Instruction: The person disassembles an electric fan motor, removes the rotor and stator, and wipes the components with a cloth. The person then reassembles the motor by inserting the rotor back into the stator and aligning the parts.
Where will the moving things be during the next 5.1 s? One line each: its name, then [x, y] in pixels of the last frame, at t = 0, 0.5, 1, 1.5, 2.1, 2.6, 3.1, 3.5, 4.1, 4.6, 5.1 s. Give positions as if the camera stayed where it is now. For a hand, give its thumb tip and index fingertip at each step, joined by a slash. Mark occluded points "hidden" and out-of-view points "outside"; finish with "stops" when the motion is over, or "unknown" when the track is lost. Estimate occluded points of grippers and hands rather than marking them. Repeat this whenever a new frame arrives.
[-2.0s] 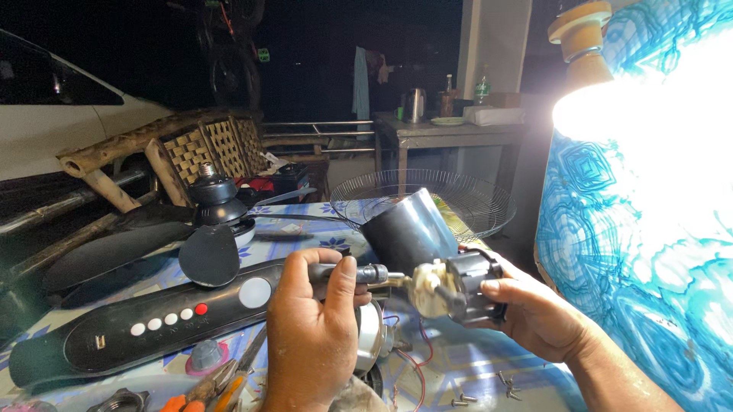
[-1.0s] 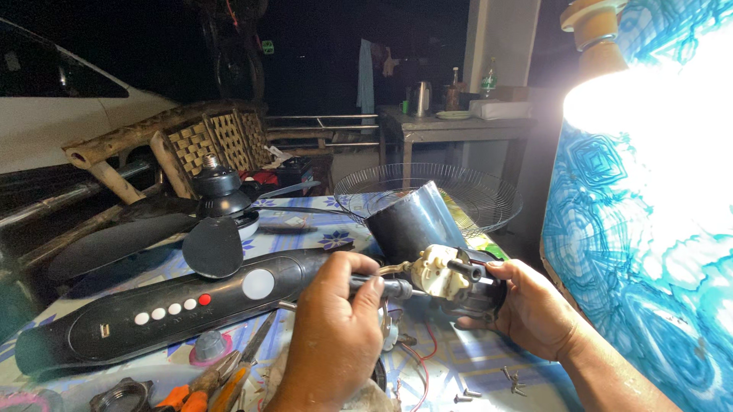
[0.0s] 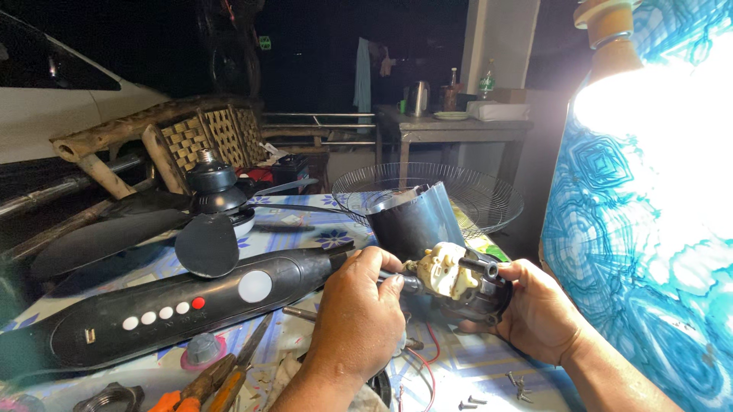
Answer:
black screwdriver: [392, 279] [394, 279] [393, 280] [394, 281] [393, 280] [396, 279] [399, 281] [396, 282] [404, 283] [410, 283] hidden
left hand: [397, 275]/[396, 273] [399, 279]/[398, 275] [397, 284]/[399, 274] [396, 283]/[400, 274] [399, 282]/[401, 274] [399, 282]/[394, 270] [409, 282]/[403, 285] [412, 287]/[403, 272] [431, 296]/[398, 297] [420, 306]/[399, 267] [424, 295]/[393, 288]
right hand: [502, 264]/[458, 268] [502, 265]/[459, 267] [502, 264]/[457, 266] [502, 264]/[458, 265] [501, 263]/[457, 266] [498, 246]/[453, 263] [490, 248]/[458, 261] stops

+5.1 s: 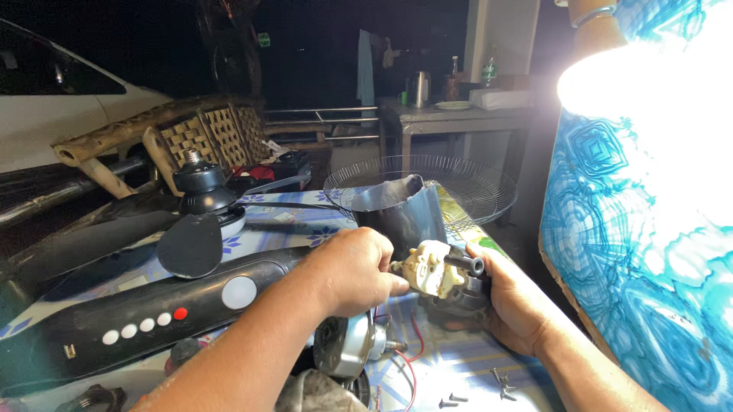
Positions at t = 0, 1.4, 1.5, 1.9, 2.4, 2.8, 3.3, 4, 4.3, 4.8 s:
left hand: [408, 293]/[377, 286] [393, 283]/[375, 284] [393, 278]/[371, 285] [398, 291]/[375, 289] [389, 290]/[378, 276] [395, 272]/[375, 273] [401, 277]/[373, 291] [403, 298]/[384, 280] [402, 283]/[383, 284] [401, 279]/[382, 278]

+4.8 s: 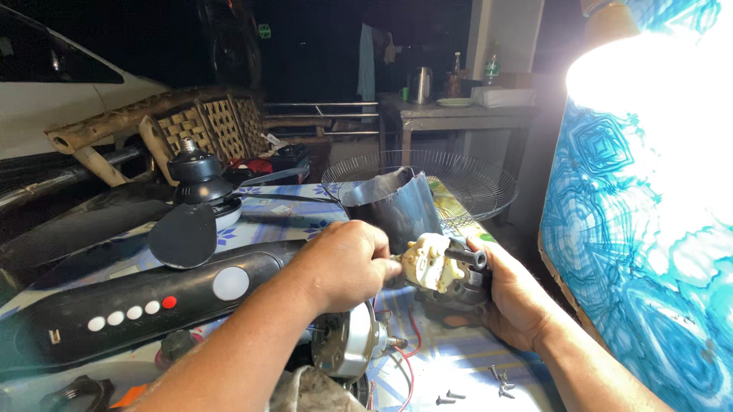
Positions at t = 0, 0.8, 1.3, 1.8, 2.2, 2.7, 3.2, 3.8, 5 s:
black screwdriver: hidden hidden hidden [392, 280] [396, 284] [390, 281] [397, 249] [412, 245] [404, 237]
cream plastic gearbox with black knob: [431, 262] [432, 265] [432, 265] [432, 265] [436, 268] [439, 274] [436, 284] [433, 273] [433, 265]
left hand: [398, 275]/[379, 274] [395, 290]/[380, 274] [398, 277]/[378, 273] [397, 261]/[381, 265] [405, 273]/[383, 271] [397, 295]/[387, 273] [408, 285]/[386, 269] [414, 282]/[402, 263] [422, 261]/[390, 254]

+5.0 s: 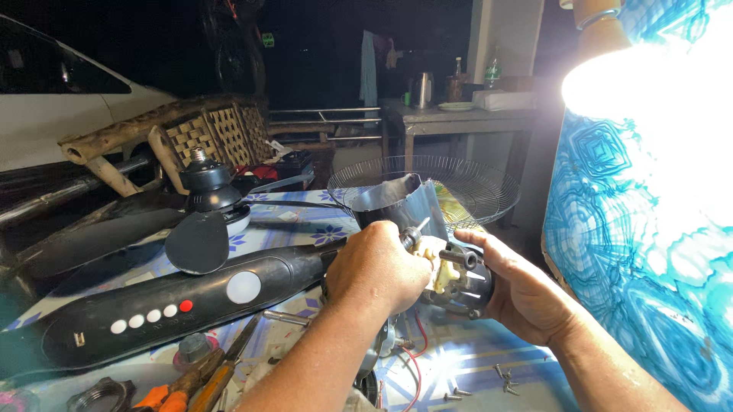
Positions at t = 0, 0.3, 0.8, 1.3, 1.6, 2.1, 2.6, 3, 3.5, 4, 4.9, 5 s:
black screwdriver: [409, 238] [409, 238] [373, 242] [386, 272] [387, 272] [385, 271] [390, 277] [386, 272] [365, 232] hidden hidden hidden
black perforated motor end cover: [467, 286] [466, 289] [462, 287] [461, 291] [460, 291] [460, 294] [458, 292] [458, 293] [456, 296] [461, 297] [454, 301] [454, 301]
left hand: [427, 260]/[396, 254] [430, 258]/[397, 254] [369, 257]/[357, 248] [388, 278]/[389, 270] [386, 279]/[390, 264] [383, 277]/[386, 263] [381, 251]/[366, 267] [398, 253]/[367, 280] [392, 225]/[383, 234] [400, 281]/[414, 276] [411, 276]/[400, 268] [413, 280]/[399, 271]
right hand: [488, 242]/[454, 237] [464, 263]/[449, 242] [473, 263]/[446, 243] [480, 258]/[452, 244] [477, 257]/[451, 244] [477, 257]/[447, 245] [479, 258]/[453, 245] [480, 258]/[453, 245] [479, 256]/[448, 246] [479, 252]/[449, 247] stops

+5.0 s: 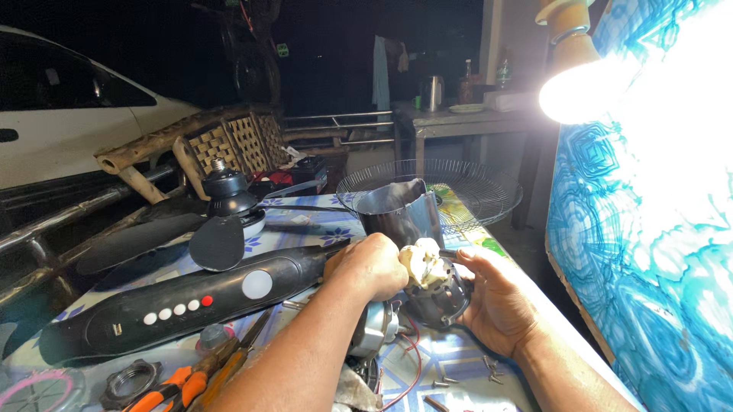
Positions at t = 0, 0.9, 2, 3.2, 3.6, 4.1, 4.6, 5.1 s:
black perforated motor end cover: [440, 298] [439, 298] [440, 296] [450, 298] [462, 285] [466, 275] [461, 270] [447, 263]
cream plastic gearbox with black knob: [421, 264] [422, 262] [422, 264] [436, 276] [438, 273] [434, 271] [428, 258] [409, 249]
left hand: [402, 278]/[391, 271] [404, 287]/[399, 274] [396, 270]/[392, 265] [425, 285]/[442, 257] [424, 274]/[434, 261] [427, 282]/[419, 266] [419, 258]/[415, 254] [407, 247]/[413, 235]
right hand: [464, 251]/[435, 251] [464, 250]/[435, 251] [463, 251]/[436, 247] [472, 253]/[441, 250] [465, 252]/[454, 240] [467, 245]/[460, 232] [455, 247]/[448, 227] [452, 242]/[454, 218]

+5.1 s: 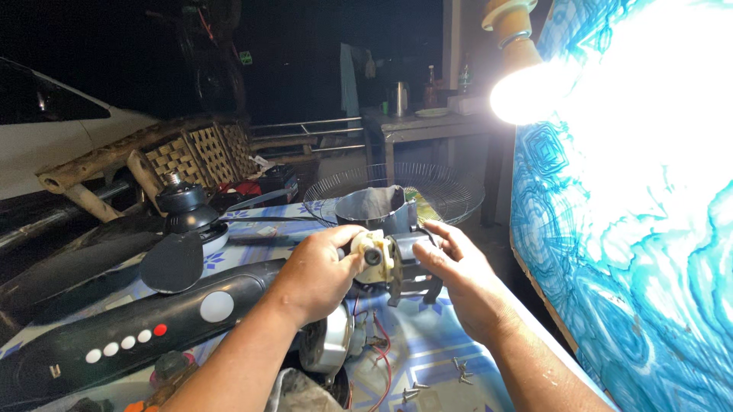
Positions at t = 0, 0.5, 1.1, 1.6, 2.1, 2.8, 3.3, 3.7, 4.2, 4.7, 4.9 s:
black perforated motor end cover: [415, 268] [420, 272] [440, 269] [441, 258] [434, 258] [415, 278] [412, 290] [417, 273] [417, 279] [413, 278] [426, 271]
cream plastic gearbox with black knob: [371, 256] [378, 264] [392, 295] [393, 322] [393, 322] [393, 322] [393, 322] [393, 322] [393, 322] hidden hidden
dirty grey cloth: [304, 394] [304, 394] [304, 394] [304, 394] [304, 394] [304, 394] [304, 394] [304, 394] outside [287, 282] [381, 268]
left hand: [373, 254]/[379, 241] [374, 267]/[380, 243] [384, 298]/[390, 286] [362, 249]/[376, 234] [297, 214]/[314, 214] [331, 205]/[348, 201] [349, 206]/[361, 215] [336, 267]/[331, 258] [293, 395]/[286, 365] [291, 251]/[286, 244] [385, 261]/[390, 248]
right hand: [417, 246]/[421, 221] [430, 241]/[416, 251] [460, 231]/[430, 246] [467, 223]/[428, 232] [464, 214]/[394, 248] [441, 236]/[376, 262] [439, 243]/[376, 270] [449, 233]/[387, 251] [445, 245]/[390, 253] [442, 239]/[382, 255] [449, 238]/[397, 240]

